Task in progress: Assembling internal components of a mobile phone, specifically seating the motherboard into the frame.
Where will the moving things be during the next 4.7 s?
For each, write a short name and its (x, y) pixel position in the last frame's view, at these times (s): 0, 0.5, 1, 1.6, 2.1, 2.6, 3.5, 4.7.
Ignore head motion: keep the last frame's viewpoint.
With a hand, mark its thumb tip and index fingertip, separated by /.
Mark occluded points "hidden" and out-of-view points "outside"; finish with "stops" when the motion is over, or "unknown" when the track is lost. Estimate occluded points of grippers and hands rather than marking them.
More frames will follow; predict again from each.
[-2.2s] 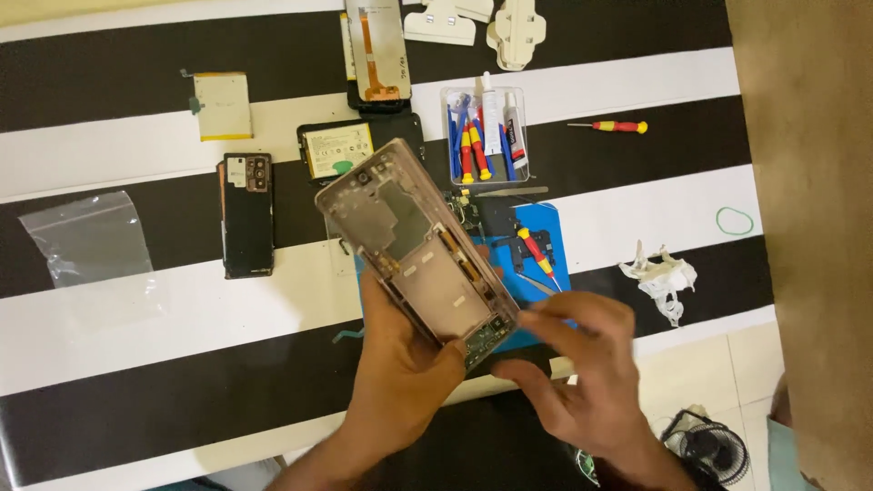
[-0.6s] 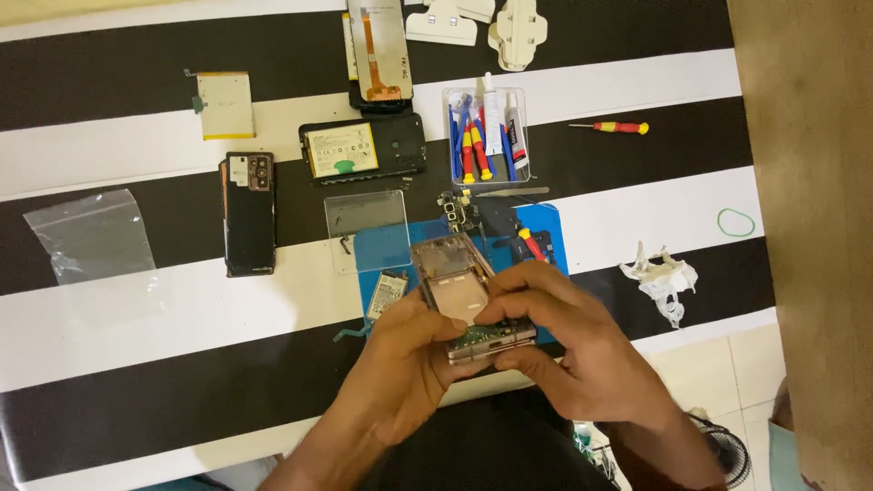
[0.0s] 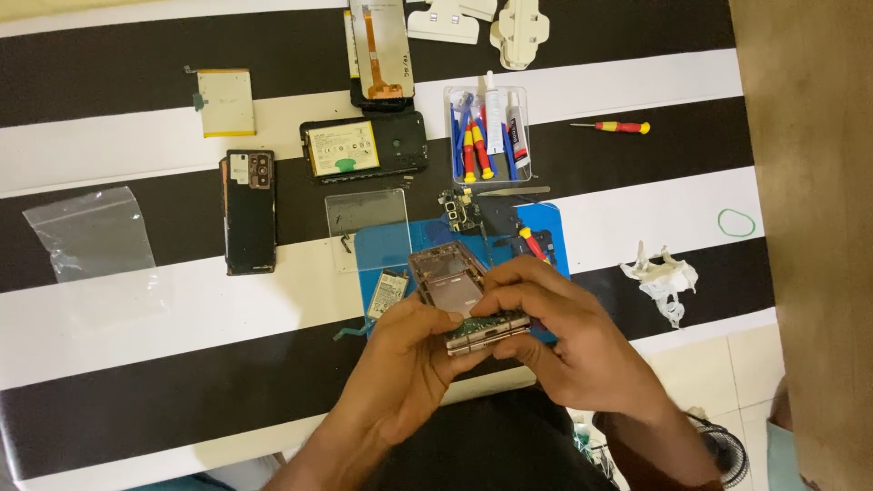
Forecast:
bronze foldable phone frame: (464, 296) (434, 267) (459, 290) (468, 298) (462, 298) (448, 265) (475, 272) (444, 266)
small green circuit board: (480, 326) (469, 354) (479, 343) (480, 327) (476, 324) (464, 368) (479, 364) (515, 319)
left hand: (457, 313)/(472, 278) (460, 319)/(429, 246) (462, 315)/(461, 257) (466, 303)/(483, 271) (462, 301)/(476, 276) (460, 304)/(449, 242) (466, 316)/(457, 240) (497, 340)/(427, 266)
right hand: (494, 336)/(478, 312) (482, 361)/(470, 332) (498, 364)/(495, 326) (508, 336)/(498, 310) (503, 331)/(491, 308) (487, 356)/(478, 346) (488, 352)/(493, 354) (537, 314)/(537, 315)

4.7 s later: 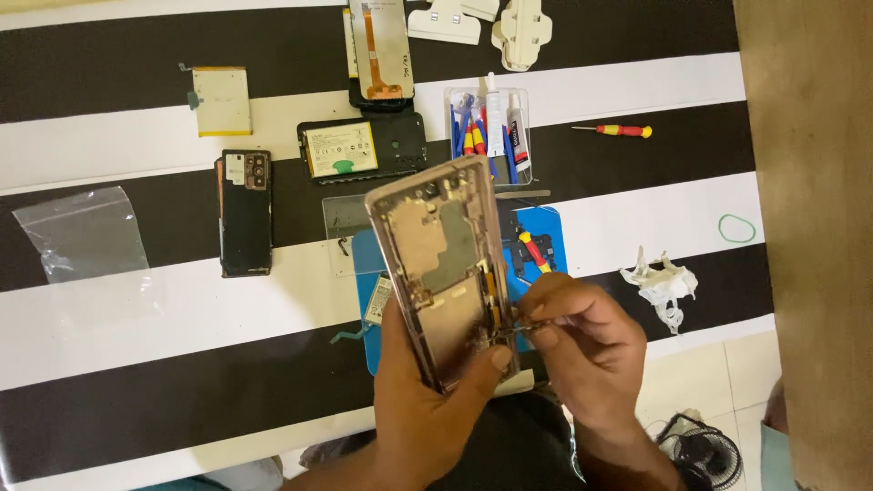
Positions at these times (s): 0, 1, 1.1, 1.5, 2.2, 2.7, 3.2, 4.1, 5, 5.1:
bronze foldable phone frame: (443, 273) (415, 303) (420, 303) (410, 306) (416, 295) (415, 322) (406, 369) (411, 372) (405, 351) (401, 347)
small green circuit board: (516, 329) (491, 325) (487, 328) (473, 321) (491, 317) (506, 344) (510, 376) (509, 375) (492, 358) (483, 354)
dark metal tweezers: (527, 282) (527, 282) (527, 282) (553, 297) (548, 294) (574, 335) (530, 370) (520, 363) (507, 353) (510, 353)
left hand: (496, 349)/(426, 272) (482, 333)/(471, 296) (475, 333)/(465, 301) (462, 322)/(456, 293) (479, 322)/(467, 288) (498, 349)/(470, 284) (501, 381)/(494, 338) (496, 375)/(498, 339) (481, 360)/(478, 323) (478, 359)/(471, 322)
right hand: (538, 324)/(537, 325) (509, 335)/(515, 339) (501, 334)/(505, 338) (548, 300)/(556, 296) (553, 310)/(556, 296) (581, 343)/(572, 310) (538, 364)/(537, 352) (526, 363)/(528, 352) (519, 355)/(520, 351) (530, 349)/(530, 346)

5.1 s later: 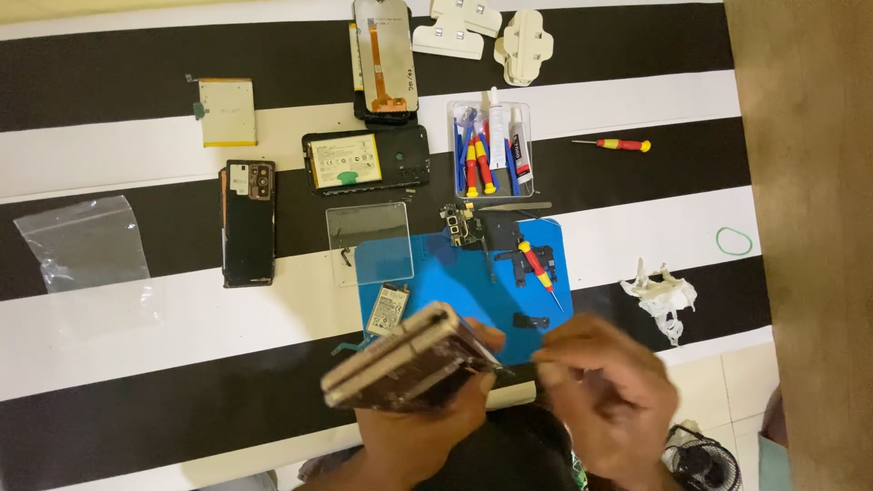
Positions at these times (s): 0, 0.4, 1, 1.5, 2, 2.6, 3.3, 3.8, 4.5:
bronze foldable phone frame: (411, 361) (402, 352) (402, 391) (416, 429) (406, 424) (408, 423) (403, 425) (400, 421) (407, 427)
small green circuit board: (494, 368) (498, 370) (502, 394) (507, 392) (503, 391) stops
dark metal tweezers: (522, 368) (536, 369) (510, 386) (511, 374) (505, 372) (503, 371) (498, 367) (493, 367) (501, 375)
left hand: (489, 374)/(481, 336) (484, 368)/(462, 319) (494, 395)/(491, 358) (496, 399)/(484, 350) (485, 393)/(493, 353) (478, 394)/(487, 349) (475, 389)/(470, 350) (471, 392)/(463, 348) (480, 396)/(473, 353)
right hand: (540, 364)/(539, 360) (528, 367)/(525, 349) (527, 372)/(526, 379) (533, 369)/(521, 383) (526, 363)/(515, 378) (526, 363)/(517, 378) (522, 355)/(508, 377) (511, 371)/(513, 373) (524, 365)/(519, 386)

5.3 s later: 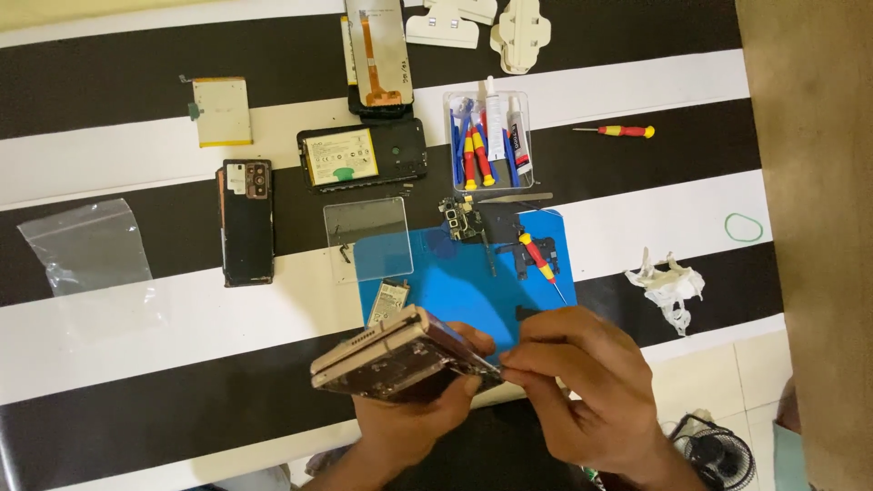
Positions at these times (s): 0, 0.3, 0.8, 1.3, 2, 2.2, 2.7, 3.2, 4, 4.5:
bronze foldable phone frame: (401, 360) (408, 360) (412, 363) (463, 354) (427, 328) (420, 329) (425, 311) (428, 307) (424, 286) (432, 288)
small green circuit board: (480, 371) (483, 375) (487, 368) (492, 357) (483, 355) (478, 353) (477, 322) (480, 315) (466, 363) (459, 375)
dark metal tweezers: (495, 368) (499, 369) (500, 363) (519, 354) (543, 341) (548, 324) (580, 282) (579, 301) stops
left hand: (470, 382)/(452, 331) (479, 383)/(463, 332) (482, 381)/(476, 335) (482, 368)/(488, 340) (478, 356)/(472, 316) (471, 355)/(463, 315) (467, 323)/(457, 290) (473, 323)/(466, 299) (432, 276)/(459, 258) (439, 281)/(472, 261)
right hand: (512, 365)/(512, 360) (515, 366)/(514, 362) (514, 364)/(514, 360) (527, 347)/(523, 337) (518, 346)/(514, 336) (529, 324)/(525, 319) (563, 282)/(571, 268) (490, 331)/(487, 306) (492, 367)/(484, 348) (483, 384)/(479, 359)

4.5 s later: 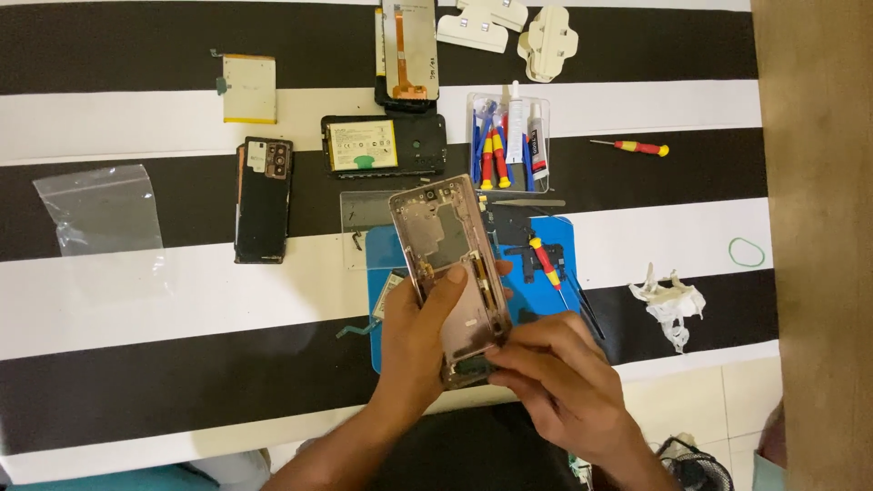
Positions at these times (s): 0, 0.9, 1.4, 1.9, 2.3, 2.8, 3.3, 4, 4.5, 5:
bronze foldable phone frame: (452, 278) (456, 276) (464, 279) (466, 279) (464, 279) (466, 281) (469, 284) (470, 282) (484, 280) (485, 278)
left hand: (461, 270)/(492, 256) (469, 268)/(491, 249) (476, 268)/(498, 249) (479, 266)/(504, 253) (480, 266)/(503, 254) (483, 272)/(507, 262) (481, 270)/(506, 256) (485, 266)/(515, 264) (489, 258)/(512, 259) (480, 248)/(497, 252)
right hand: (494, 377)/(492, 352) (489, 378)/(483, 352) (494, 373)/(483, 355) (488, 376)/(478, 355) (483, 374)/(475, 354) (478, 373)/(469, 363) (486, 378)/(471, 361) (486, 372)/(475, 361) (487, 346)/(483, 345) (481, 354)/(478, 355)

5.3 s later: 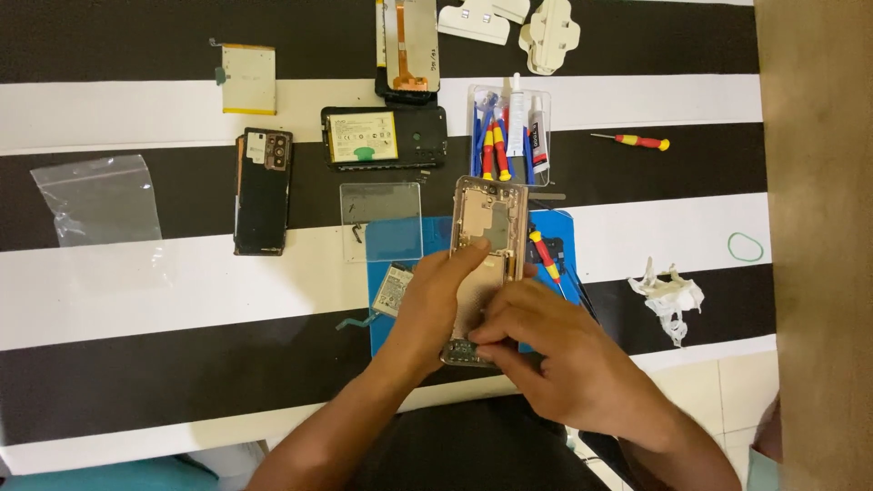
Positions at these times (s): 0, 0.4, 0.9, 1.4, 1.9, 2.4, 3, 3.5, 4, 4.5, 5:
bronze foldable phone frame: (484, 271) (487, 277) (479, 261) (472, 260) (453, 274) (439, 317) (442, 287) (434, 303) (428, 310) (423, 265) (448, 280)
small green circuit board: (462, 351) (465, 356) (470, 333) (495, 361) (536, 364) (521, 370) (528, 369) (522, 375) (522, 370) (511, 361) (479, 378)
left hand: (486, 240)/(508, 270) (487, 239)/(529, 261) (481, 274)/(495, 255) (510, 335)/(498, 219) (525, 365)/(494, 235) (504, 362)/(495, 338) (516, 375)/(486, 264) (516, 372)/(486, 258) (512, 372)/(491, 263) (501, 357)/(461, 240) (479, 333)/(463, 240)
right hand: (479, 350)/(478, 349) (483, 353)/(478, 352) (496, 362)/(481, 328) (533, 361)/(515, 340) (540, 387)/(542, 290) (530, 364)/(536, 328) (532, 368)/(531, 312) (524, 366)/(526, 308) (525, 368)/(527, 308) (517, 376)/(519, 296) (503, 383)/(495, 351)

